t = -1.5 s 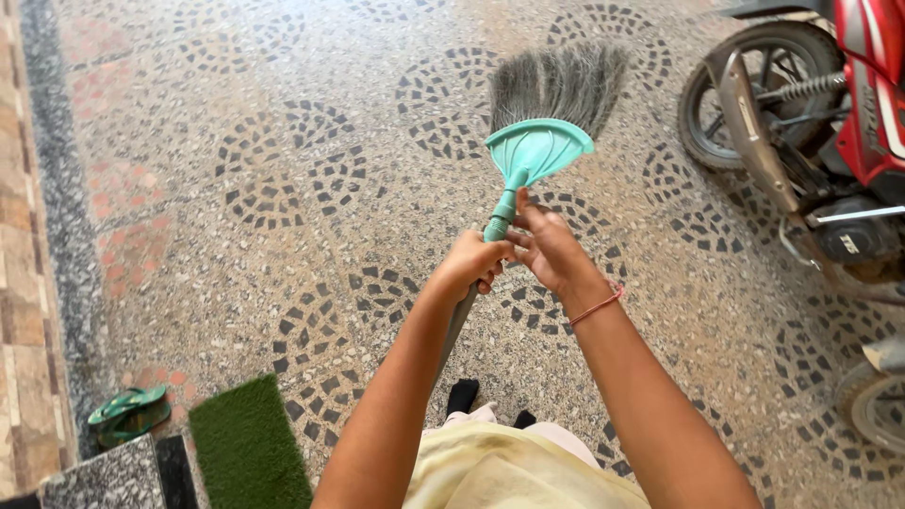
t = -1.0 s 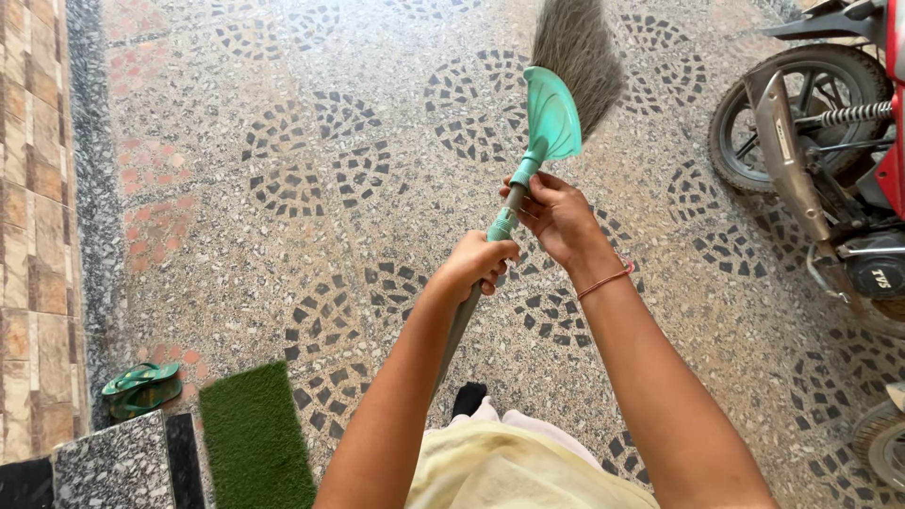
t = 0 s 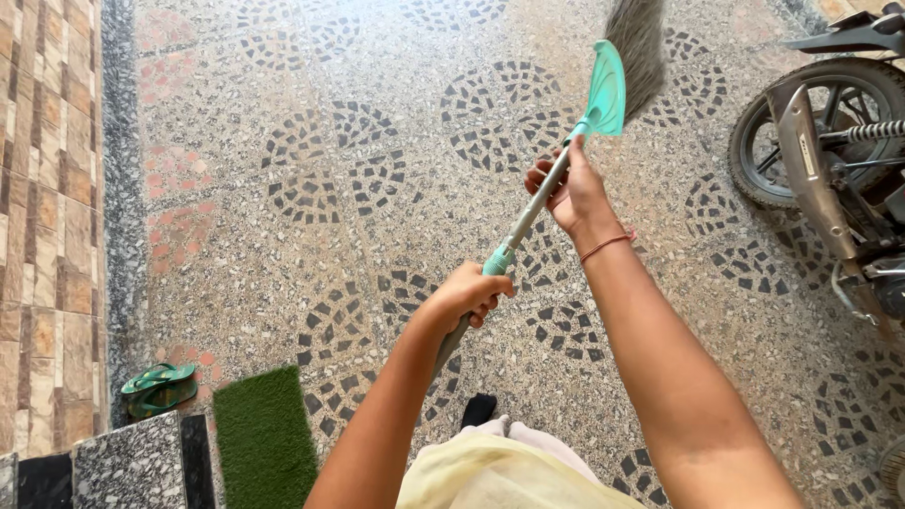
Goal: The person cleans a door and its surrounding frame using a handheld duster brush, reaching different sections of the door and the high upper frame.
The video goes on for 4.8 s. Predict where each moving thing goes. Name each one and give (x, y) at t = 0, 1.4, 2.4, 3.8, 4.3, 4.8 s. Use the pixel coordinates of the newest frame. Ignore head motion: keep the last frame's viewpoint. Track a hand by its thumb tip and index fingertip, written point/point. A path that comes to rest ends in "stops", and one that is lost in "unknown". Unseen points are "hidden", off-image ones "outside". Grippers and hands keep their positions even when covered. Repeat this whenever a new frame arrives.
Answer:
long-handled teal duster brush: (520, 230) (523, 228) (513, 269) (508, 254) (495, 263) (503, 267)
left hand: (511, 296)/(501, 295) (507, 261)/(504, 285) (503, 293)/(500, 324) (495, 279)/(498, 305) (503, 309)/(477, 294) (511, 312)/(483, 294)
right hand: (581, 143)/(559, 156) (577, 154)/(564, 157) (557, 196)/(544, 204) (505, 253)/(497, 259) (494, 268)/(486, 270) (496, 259)/(485, 265)

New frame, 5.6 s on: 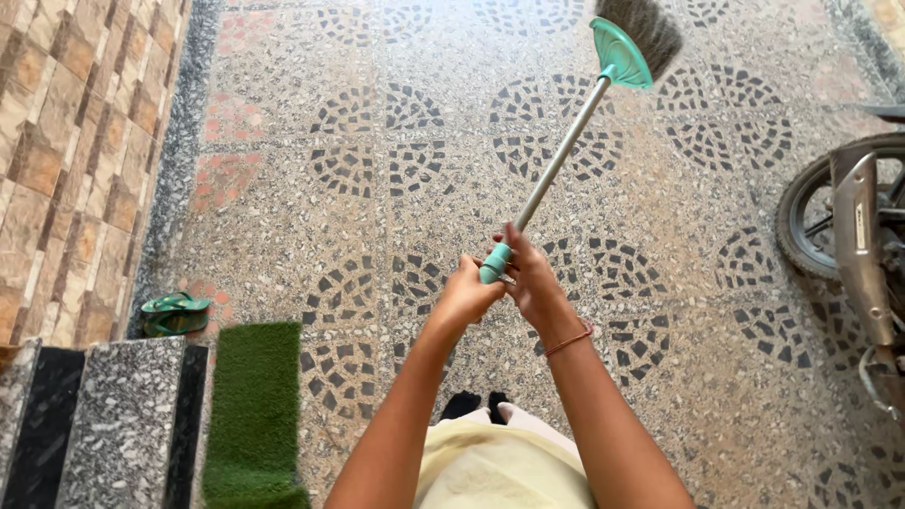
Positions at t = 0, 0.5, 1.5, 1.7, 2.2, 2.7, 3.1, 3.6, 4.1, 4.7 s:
long-handled teal duster brush: (506, 245) (519, 250) (522, 252) (520, 250) (514, 244) (500, 247) (498, 252) (491, 256) stops
left hand: (501, 291)/(482, 273) (521, 293)/(502, 277) (522, 285)/(496, 264) (518, 285)/(495, 259) (511, 281)/(489, 253) (489, 277)/(459, 236) (489, 287)/(467, 246) (471, 282)/(450, 238) (483, 291)/(479, 263) (470, 275)/(456, 258)
right hand: (503, 236)/(494, 241) (521, 252)/(500, 252) (519, 258)/(513, 258) (524, 258)/(506, 255) (513, 247)/(499, 252) (492, 254)/(491, 254) (497, 257)/(484, 248) (481, 262)/(479, 259) (490, 259)/(476, 251) (479, 262)/(477, 257)

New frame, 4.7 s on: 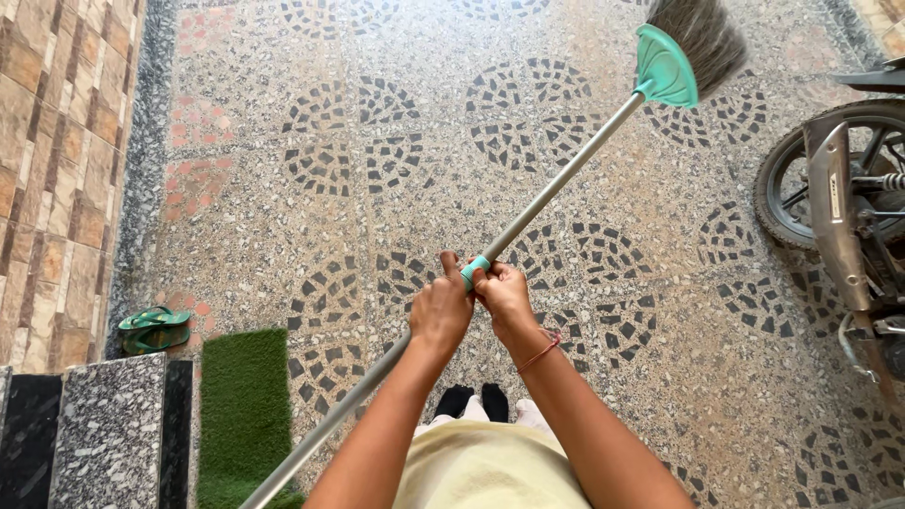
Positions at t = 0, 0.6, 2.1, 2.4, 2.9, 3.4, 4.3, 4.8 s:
long-handled teal duster brush: (481, 263) (499, 267) (518, 279) (527, 275) (527, 255) (563, 230) (605, 282) (597, 305)
left hand: (463, 283)/(447, 267) (482, 316)/(490, 286) (490, 332)/(480, 289) (490, 326)/(482, 284) (522, 213)/(514, 180) (522, 210)/(522, 190) (485, 237)/(476, 219) (361, 203)/(317, 243)
right hand: (472, 270)/(469, 264) (517, 222)/(501, 236) (502, 250)/(518, 280) (514, 251)/(526, 277) (516, 230)/(514, 247) (548, 214)/(550, 234) (526, 267)/(533, 274) (530, 281)/(535, 288)

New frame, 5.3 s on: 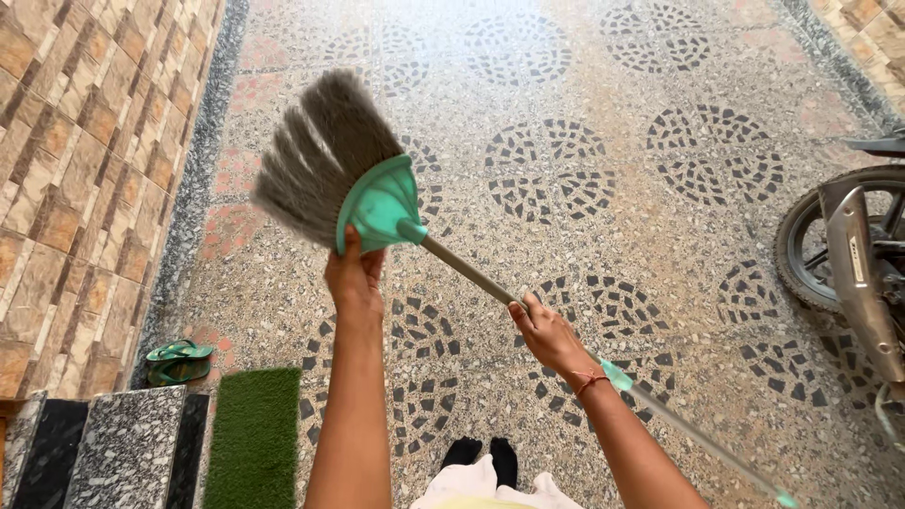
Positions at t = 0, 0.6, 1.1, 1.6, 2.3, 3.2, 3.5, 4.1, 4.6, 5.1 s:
long-handled teal duster brush: (566, 342) (545, 326) (482, 251) (428, 259) (348, 275) (190, 225) (31, 218) outside hidden hidden
left hand: (358, 230)/(364, 229) (416, 198)/(427, 197) (436, 177)/(442, 179) (432, 241)/(432, 251) (406, 289)/(394, 290) (387, 315)/(350, 309) (305, 333)/(263, 320) outside unknown
right hand: (510, 307)/(519, 322) (502, 303)/(513, 309) (496, 291)/(508, 298) (499, 322)/(515, 323) (483, 354)/(497, 352) (463, 382)/(475, 378) (394, 409)/(400, 387) outside/(295, 505) outside unknown

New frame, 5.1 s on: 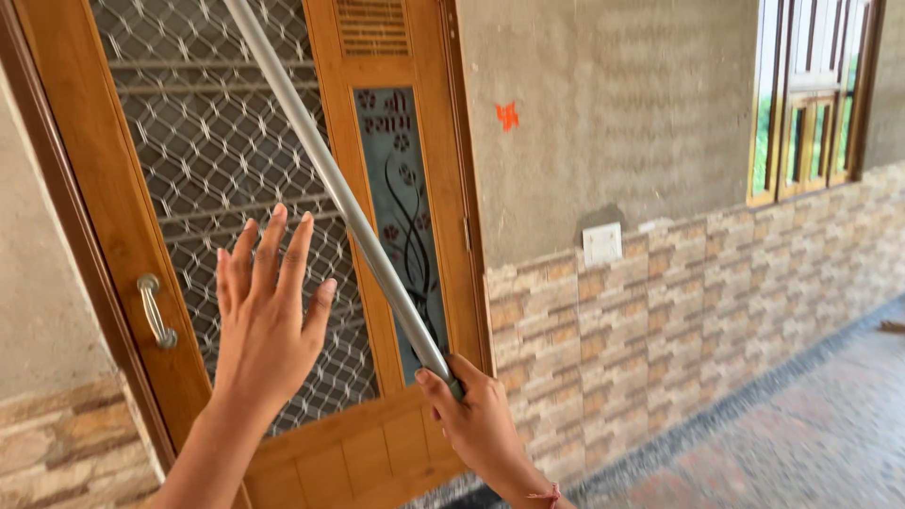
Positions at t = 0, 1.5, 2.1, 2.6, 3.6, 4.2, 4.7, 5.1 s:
long-handled teal duster brush: (311, 141) outside outside outside outside outside outside outside
left hand: (331, 281)/(305, 219) (310, 19)/outside outside outside outside outside outside outside
right hand: (422, 373)/(438, 399) (397, 33)/(401, 9) outside outside outside outside outside outside

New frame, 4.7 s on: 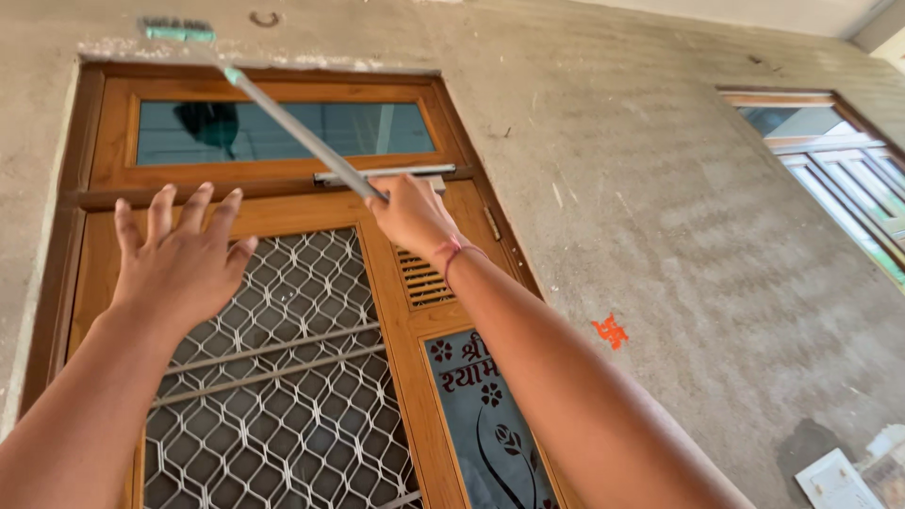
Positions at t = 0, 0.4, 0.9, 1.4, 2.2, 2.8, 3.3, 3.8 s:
long-handled teal duster brush: (254, 92) (331, 86) (512, 107) (349, 81) (521, 116) (349, 65) (274, 30) (468, 79)
left hand: (249, 241)/(233, 193) (274, 245)/(259, 199) (323, 234)/(307, 191) (337, 232)/(323, 191) (321, 214)/(304, 170) (299, 216)/(281, 170) (233, 216)/(211, 166) (246, 221)/(229, 171)
right hand: (371, 202)/(370, 191) (445, 192)/(441, 180) (544, 178)/(538, 185) (438, 172)/(430, 167) (544, 173)/(543, 186) (421, 180)/(416, 169) (367, 146)/(365, 144) (502, 183)/(500, 177)

